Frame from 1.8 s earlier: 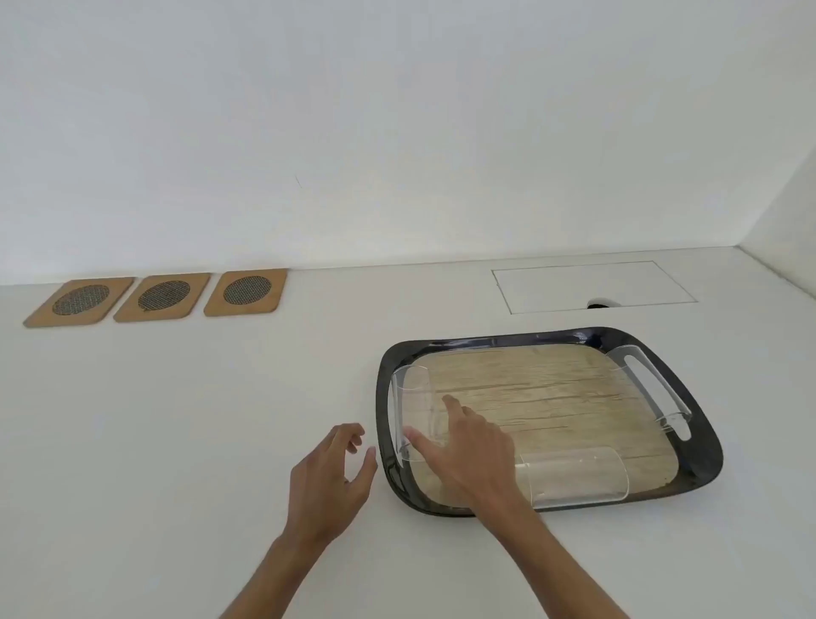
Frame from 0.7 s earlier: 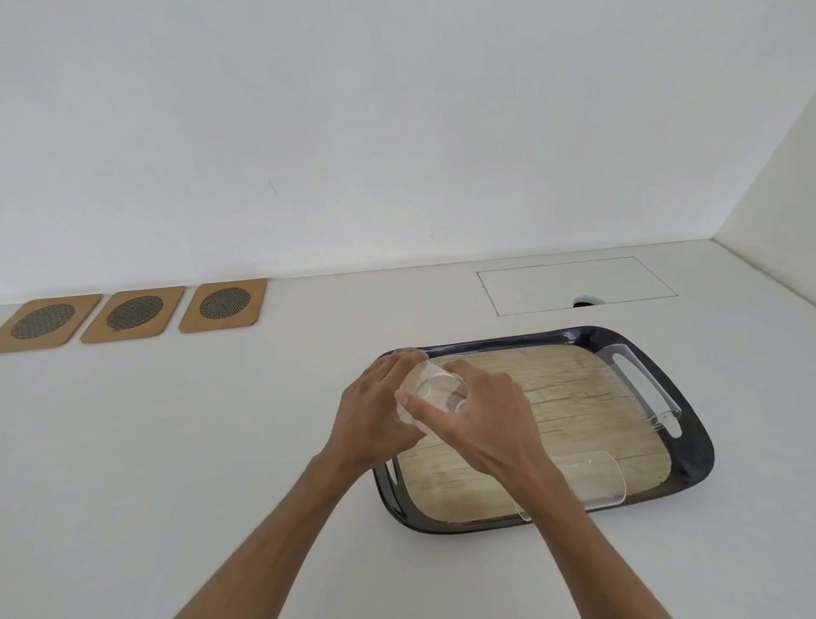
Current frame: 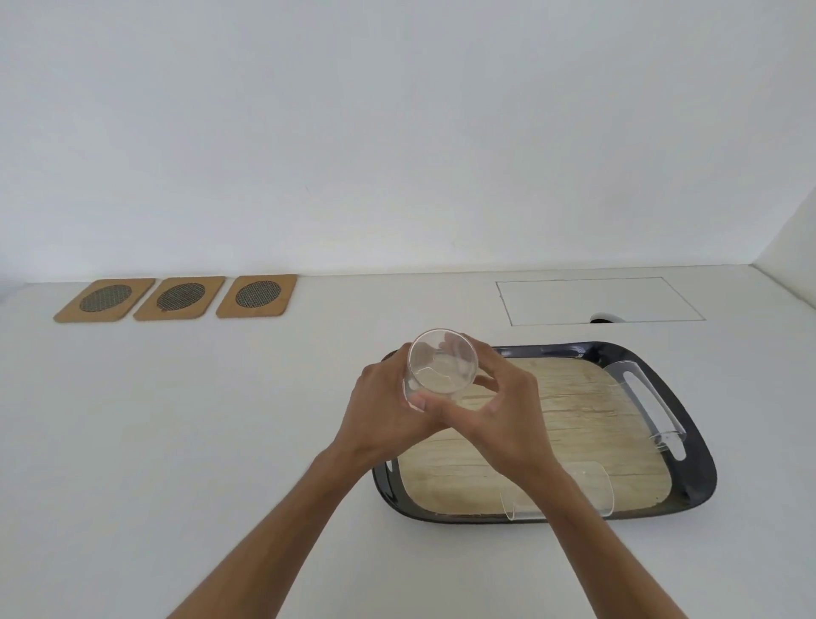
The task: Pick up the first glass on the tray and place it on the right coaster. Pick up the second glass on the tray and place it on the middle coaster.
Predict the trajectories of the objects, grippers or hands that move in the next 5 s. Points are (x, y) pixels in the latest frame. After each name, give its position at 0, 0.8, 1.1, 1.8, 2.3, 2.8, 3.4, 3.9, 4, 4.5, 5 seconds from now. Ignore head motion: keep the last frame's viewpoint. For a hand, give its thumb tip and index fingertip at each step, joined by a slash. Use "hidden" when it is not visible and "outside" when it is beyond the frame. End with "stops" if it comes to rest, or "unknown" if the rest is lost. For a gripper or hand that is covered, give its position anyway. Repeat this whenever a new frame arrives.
clear drinking glass: (439, 369) (413, 367) (337, 358) (260, 286) (250, 271) stops
left hand: (455, 405)/(446, 360) (434, 411)/(412, 365) (336, 401)/(314, 357) (193, 383)/(191, 356) (202, 386)/(194, 353) (200, 384)/(193, 351) (201, 385)/(194, 352) (191, 382)/(194, 365) (187, 384)/(194, 381) (290, 427)/(298, 433) (461, 471)/(451, 458)
right hand: (412, 401)/(433, 336) (387, 401)/(410, 334) (313, 373)/(339, 323) (238, 303)/(267, 276) (231, 275)/(258, 253) (229, 276)/(257, 256) (224, 277)/(263, 240) (260, 350)/(270, 345) (277, 361)/(285, 356) (393, 408)/(401, 393) (548, 506)/(543, 445)

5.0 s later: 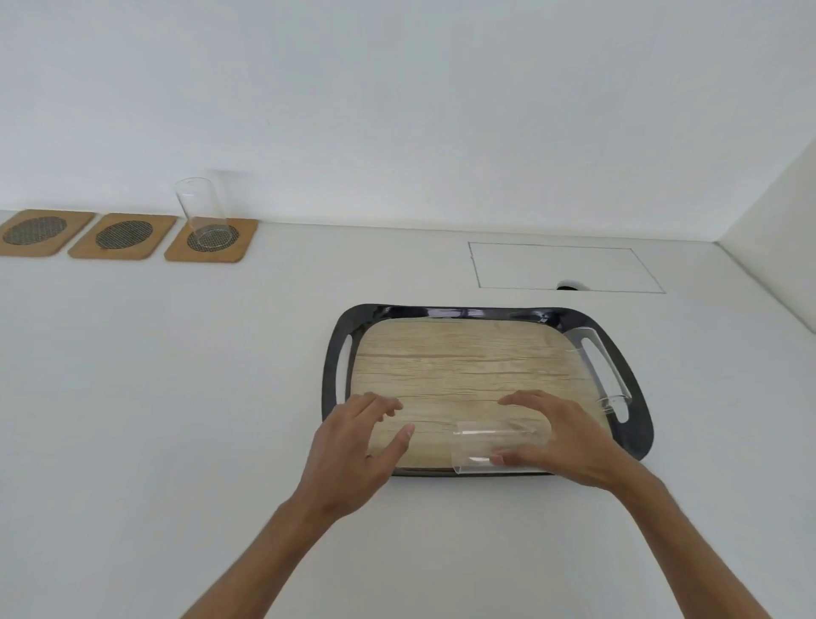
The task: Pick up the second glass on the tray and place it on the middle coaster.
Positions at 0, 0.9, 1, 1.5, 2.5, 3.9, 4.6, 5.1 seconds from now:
clear drinking glass: (502, 447) (483, 383) (475, 377) (457, 368) (348, 347) (165, 233) (138, 215) (125, 212)
left hand: (409, 426)/(402, 414) (505, 431)/(492, 382) (508, 426)/(500, 374) (504, 400)/(469, 349) (331, 375)/(314, 321) (39, 326)/(38, 298) (35, 324)/(32, 292) (36, 324)/(29, 291)
right hand: (492, 461)/(494, 404) (486, 428)/(512, 330) (478, 424)/(516, 320) (445, 408)/(489, 301) (254, 374)/(290, 310) (99, 240)/(128, 211) (87, 221)/(127, 202) (77, 215)/(112, 196)

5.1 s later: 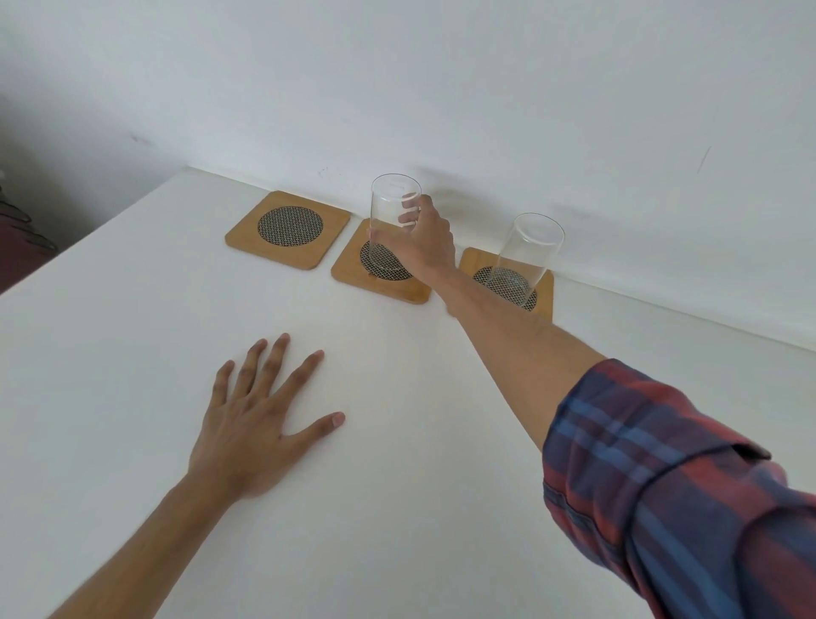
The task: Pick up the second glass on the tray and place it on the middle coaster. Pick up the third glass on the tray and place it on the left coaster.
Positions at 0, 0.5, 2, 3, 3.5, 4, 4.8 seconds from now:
left hand: (332, 415)/(313, 344) (334, 415)/(315, 344) outside outside outside outside unknown
right hand: (367, 231)/(402, 208) (367, 228)/(429, 187) outside outside outside unknown

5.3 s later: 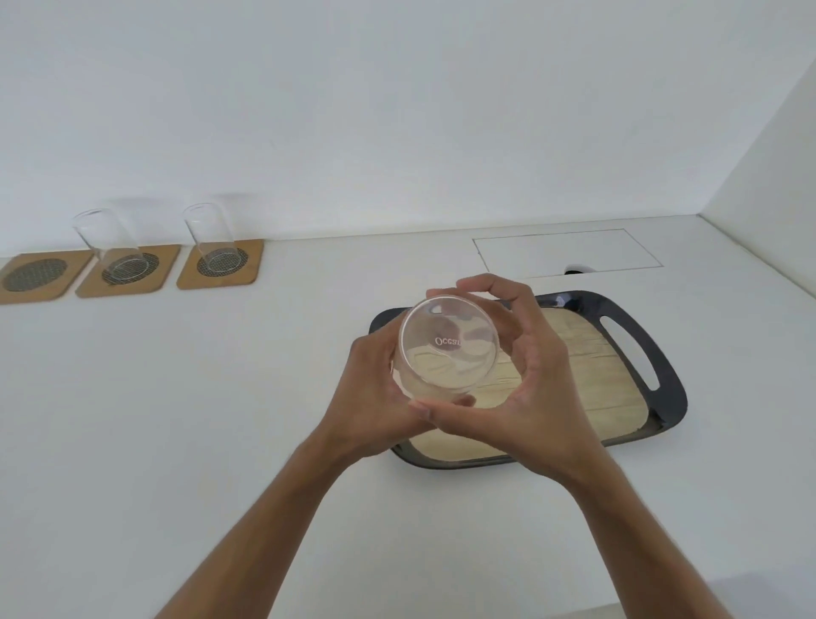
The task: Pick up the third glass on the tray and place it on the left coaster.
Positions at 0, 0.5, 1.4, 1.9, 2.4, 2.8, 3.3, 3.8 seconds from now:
clear drinking glass: (444, 350) (345, 361) (153, 383) outside outside outside stops
left hand: (471, 398)/(455, 326) (376, 409)/(356, 332) (186, 427)/(168, 379) (18, 399)/(11, 371) outside stops
right hand: (419, 402)/(460, 291) (304, 408)/(352, 316) (123, 427)/(150, 353) outside/(16, 309) outside/(8, 258) outside/(21, 233) outside/(17, 228) outside/(27, 200)

